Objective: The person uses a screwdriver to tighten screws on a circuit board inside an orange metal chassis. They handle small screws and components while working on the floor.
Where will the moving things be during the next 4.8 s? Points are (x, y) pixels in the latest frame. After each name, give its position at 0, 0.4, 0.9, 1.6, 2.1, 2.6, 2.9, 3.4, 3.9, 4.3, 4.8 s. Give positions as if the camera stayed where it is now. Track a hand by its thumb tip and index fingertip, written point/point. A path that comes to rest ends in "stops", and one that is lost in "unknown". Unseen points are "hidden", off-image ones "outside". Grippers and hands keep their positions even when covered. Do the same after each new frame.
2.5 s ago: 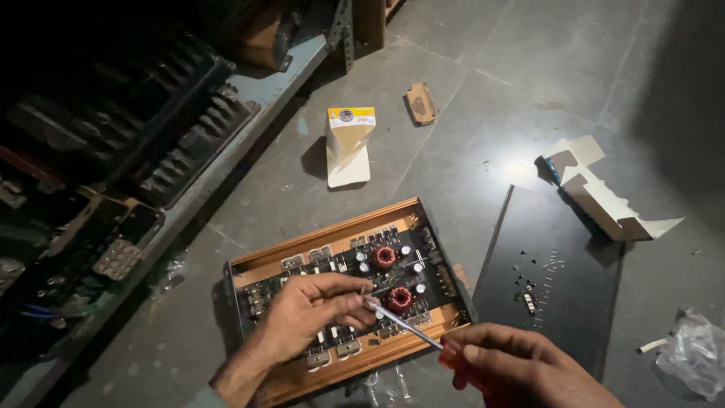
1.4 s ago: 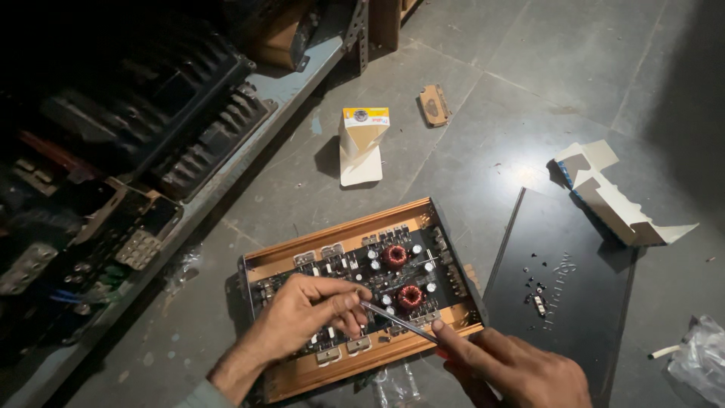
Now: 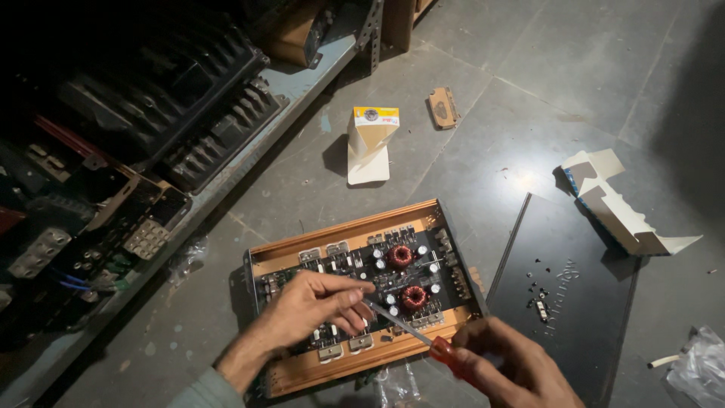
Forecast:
red-handled screwdriver: (437, 348) (439, 339) (442, 318) (456, 216) (437, 214) (429, 209) (430, 208) (429, 204) (427, 202) (420, 202) (430, 191)
left hand: (354, 297)/(370, 289) (354, 292)/(365, 285) (364, 293)/(374, 290) (397, 232)/(406, 231) (398, 230)/(401, 228) (400, 231)/(403, 233) (397, 230)/(399, 232) (394, 233)/(396, 236) (391, 236)/(393, 240) (391, 237)/(392, 240) (398, 232)/(402, 238)
right hand: (466, 352)/(465, 347) (455, 368)/(453, 335) (479, 332)/(508, 295) (451, 225)/(454, 192) (436, 223)/(433, 195) (420, 217)/(420, 188) (424, 216)/(418, 186) (419, 212)/(422, 183) (412, 213)/(426, 186) (409, 214)/(419, 189) (414, 198)/(428, 169)

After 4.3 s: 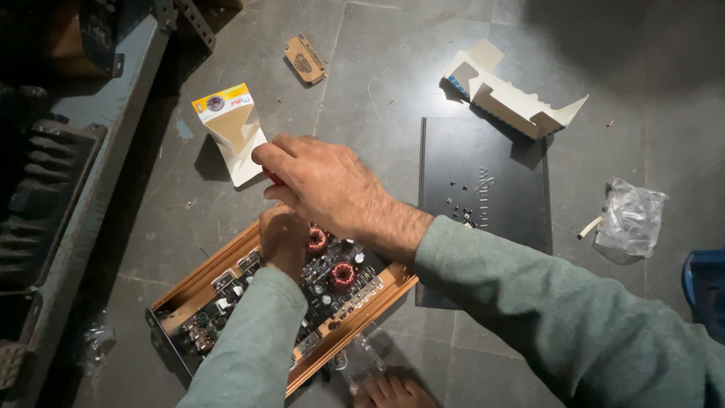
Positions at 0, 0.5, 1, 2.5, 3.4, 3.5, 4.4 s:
red-handled screwdriver: (275, 177) (285, 158) (285, 149) (258, 173) (241, 193) (241, 191) (233, 186)
orange amplifier chassis with circuit board: (283, 295) (287, 297) (290, 298) (270, 299) (261, 305) stops
left hand: (300, 210)/(304, 212) (301, 204)/(309, 208) (297, 210)/(299, 208) (301, 217)/(283, 201) (299, 219)/(288, 209) stops
right hand: (268, 195)/(267, 163) (271, 173)/(271, 135) (272, 165)/(273, 130) (248, 191)/(226, 132) (243, 201)/(211, 169) (244, 197)/(209, 168) (246, 200)/(191, 169)

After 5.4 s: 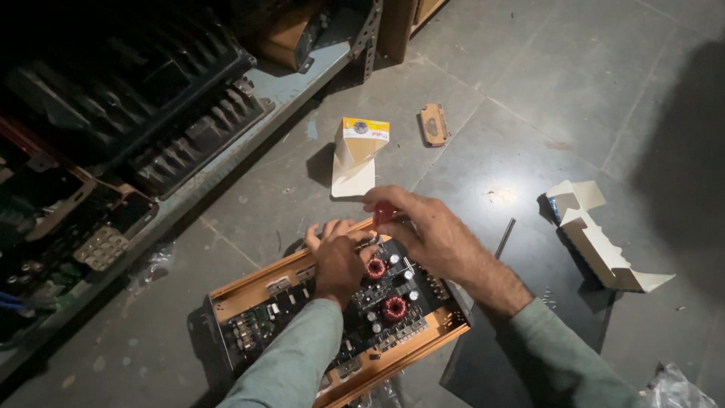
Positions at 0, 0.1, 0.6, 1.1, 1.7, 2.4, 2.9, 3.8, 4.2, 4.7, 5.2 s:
red-handled screwdriver: (383, 214) (384, 215) (389, 216) (391, 212) (398, 211) (389, 222) (388, 201) (374, 207) (388, 219) (386, 212) (374, 223)
left hand: (379, 251)/(372, 237) (377, 252)/(370, 238) (378, 250)/(373, 235) (378, 250)/(373, 238) (382, 248)/(377, 237) (364, 259)/(361, 243) (376, 228)/(366, 220) (375, 242)/(367, 230) (376, 246)/(369, 235) (379, 251)/(374, 240) (379, 252)/(369, 240)
right hand: (381, 229)/(368, 202) (383, 227)/(374, 201) (369, 222)/(387, 187) (385, 225)/(379, 195) (390, 219)/(378, 180) (381, 227)/(383, 187) (381, 216)/(388, 186) (367, 217)/(358, 172) (372, 223)/(382, 183) (378, 219)/(377, 181) (369, 232)/(367, 200)

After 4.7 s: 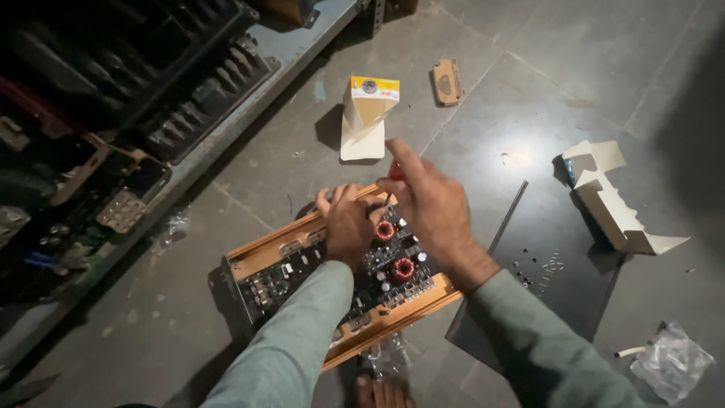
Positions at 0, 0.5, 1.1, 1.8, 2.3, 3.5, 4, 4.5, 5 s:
red-handled screwdriver: (395, 175) (383, 185) (396, 180) (382, 205) (408, 203) (400, 198) (418, 194) (400, 184) (420, 189)
right hand: (387, 182)/(388, 142) (378, 195)/(377, 162) (390, 190)/(389, 155) (408, 200)/(411, 198) (406, 206)/(410, 179) (436, 202)/(420, 186) (416, 195)/(429, 185) (426, 184)/(404, 179) (414, 193)/(427, 183)

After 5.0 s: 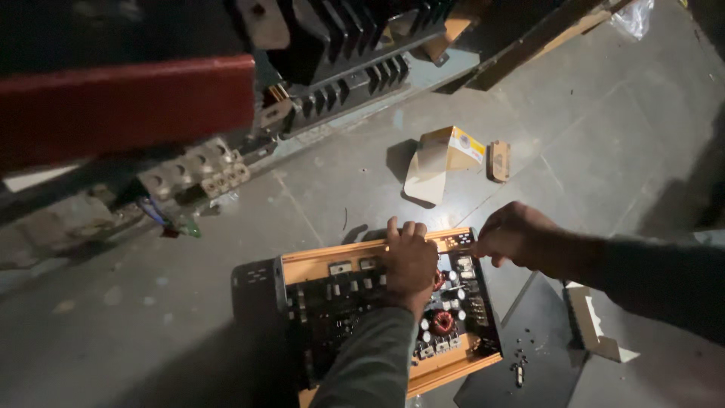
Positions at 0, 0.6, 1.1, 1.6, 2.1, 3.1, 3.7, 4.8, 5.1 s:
red-handled screwdriver: (477, 249) (479, 243) (478, 246) (484, 246) (485, 245) (473, 241) (477, 240) outside (523, 382)
left hand: (428, 252)/(428, 250) (432, 254)/(430, 254) (434, 248)/(433, 248) (435, 247)/(435, 251) (435, 250)/(433, 252) (447, 243)/(436, 245) (438, 244)/(434, 248) (450, 245)/(429, 244) (431, 265)/(420, 249)
right hand: (473, 252)/(481, 246) (514, 255)/(501, 240) (481, 255)/(474, 241) (487, 247)/(489, 240) (476, 247)/(498, 247) (494, 244)/(488, 244) (472, 240)/(491, 238) outside (514, 385)/(529, 377)

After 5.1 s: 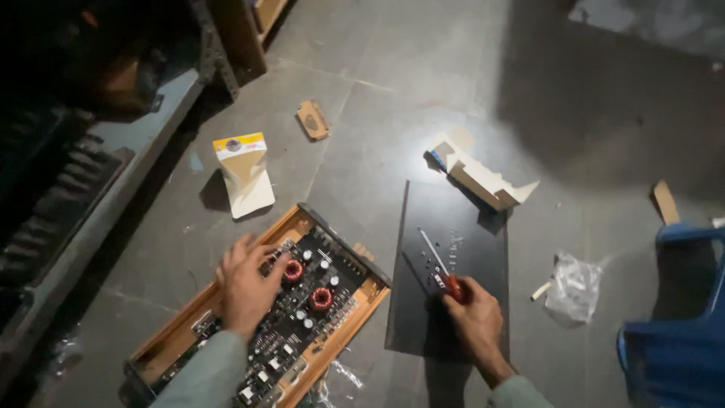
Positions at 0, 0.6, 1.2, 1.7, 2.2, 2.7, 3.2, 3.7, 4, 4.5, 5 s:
red-handled screwdriver: (451, 282) (435, 269) (336, 371) (328, 353) (341, 389) (336, 390) (334, 399) (336, 402) (342, 405) outside outside
small metal clamp plate: (438, 281) hidden hidden hidden (264, 351) (253, 354) (253, 361) (244, 367) (245, 376) outside outside
left hand: (286, 254)/(272, 247) (295, 387)/(299, 374) outside/(334, 383) (280, 378)/(296, 373) (233, 361)/(252, 343) (224, 363)/(249, 346) (229, 369)/(248, 354) (226, 375)/(243, 360) (233, 389)/(247, 368) outside/(253, 403) outside
right hand: (444, 290)/(455, 274) (431, 283)/(439, 270) outside/(326, 401) (325, 371)/(316, 372) (342, 391)/(337, 402) (345, 394)/(338, 402) (345, 372)/(336, 407) (352, 386)/outside (356, 386)/outside (376, 385)/outside (368, 399)/outside

